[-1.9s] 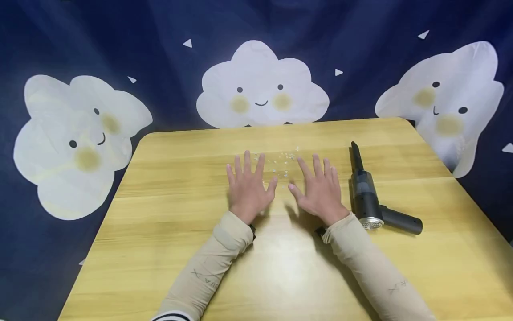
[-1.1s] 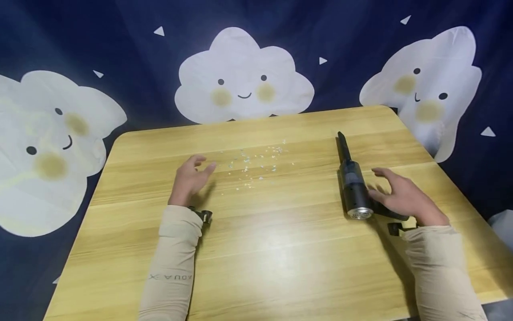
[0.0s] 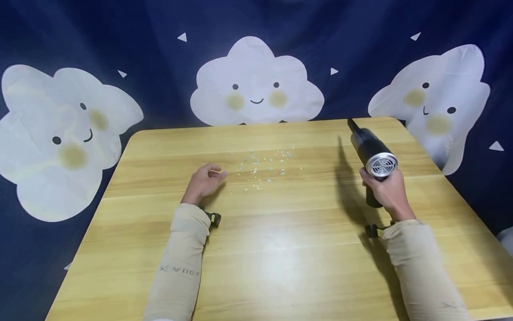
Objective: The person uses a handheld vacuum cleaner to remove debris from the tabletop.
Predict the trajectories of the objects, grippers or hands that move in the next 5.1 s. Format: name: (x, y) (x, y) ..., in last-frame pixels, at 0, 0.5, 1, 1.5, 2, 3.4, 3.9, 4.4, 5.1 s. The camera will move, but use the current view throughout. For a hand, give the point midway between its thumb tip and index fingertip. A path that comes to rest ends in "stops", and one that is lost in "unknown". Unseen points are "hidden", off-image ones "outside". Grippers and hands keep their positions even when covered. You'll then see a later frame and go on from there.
black handheld vacuum cleaner: (373, 153) (356, 124) (358, 125) (357, 126) (356, 125) (344, 132) (340, 135) (338, 137) (337, 138)
right hand: (363, 170) (344, 136) (341, 139) (341, 140) (341, 139) (336, 150) (335, 152) stops

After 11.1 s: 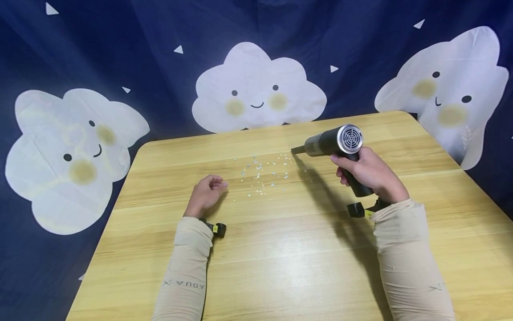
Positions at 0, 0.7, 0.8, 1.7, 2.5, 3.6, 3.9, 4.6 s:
black handheld vacuum cleaner: (334, 142) (336, 142) (335, 142) (339, 139) (355, 133) (365, 138) stops
right hand: (333, 159) (334, 160) (334, 160) (336, 152) (353, 140) (365, 145) (366, 147) (366, 150)

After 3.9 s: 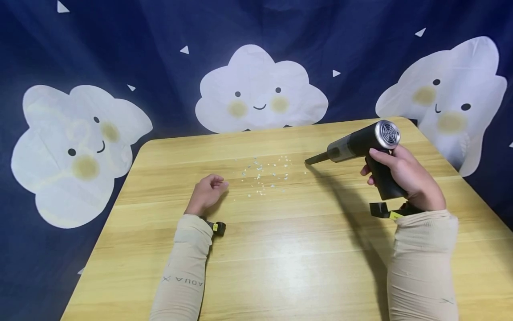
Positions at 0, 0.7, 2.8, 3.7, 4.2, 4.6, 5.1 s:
black handheld vacuum cleaner: (366, 141) (364, 143) (370, 147) (368, 150) (361, 143) (353, 137) (346, 139)
right hand: (365, 149) (365, 153) (380, 156) (378, 159) (366, 151) (354, 147) (345, 149)

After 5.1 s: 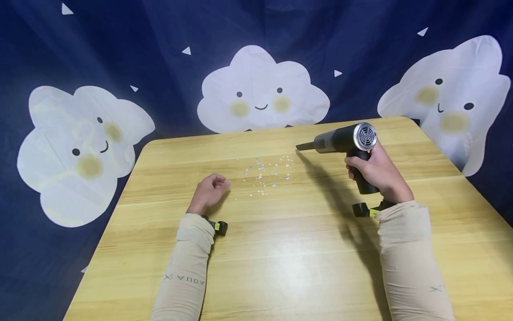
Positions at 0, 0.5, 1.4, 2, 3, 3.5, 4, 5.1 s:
black handheld vacuum cleaner: (347, 139) (344, 141) (338, 142) (338, 142) (334, 143) stops
right hand: (346, 148) (343, 150) (337, 153) stops

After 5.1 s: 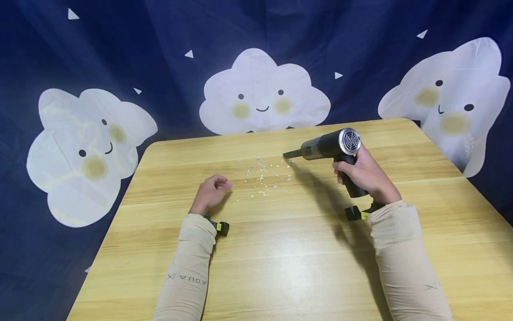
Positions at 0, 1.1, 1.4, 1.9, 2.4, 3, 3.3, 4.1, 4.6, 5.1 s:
black handheld vacuum cleaner: (332, 144) (333, 145) (334, 145) (336, 145) (336, 146) (337, 144) (339, 144) stops

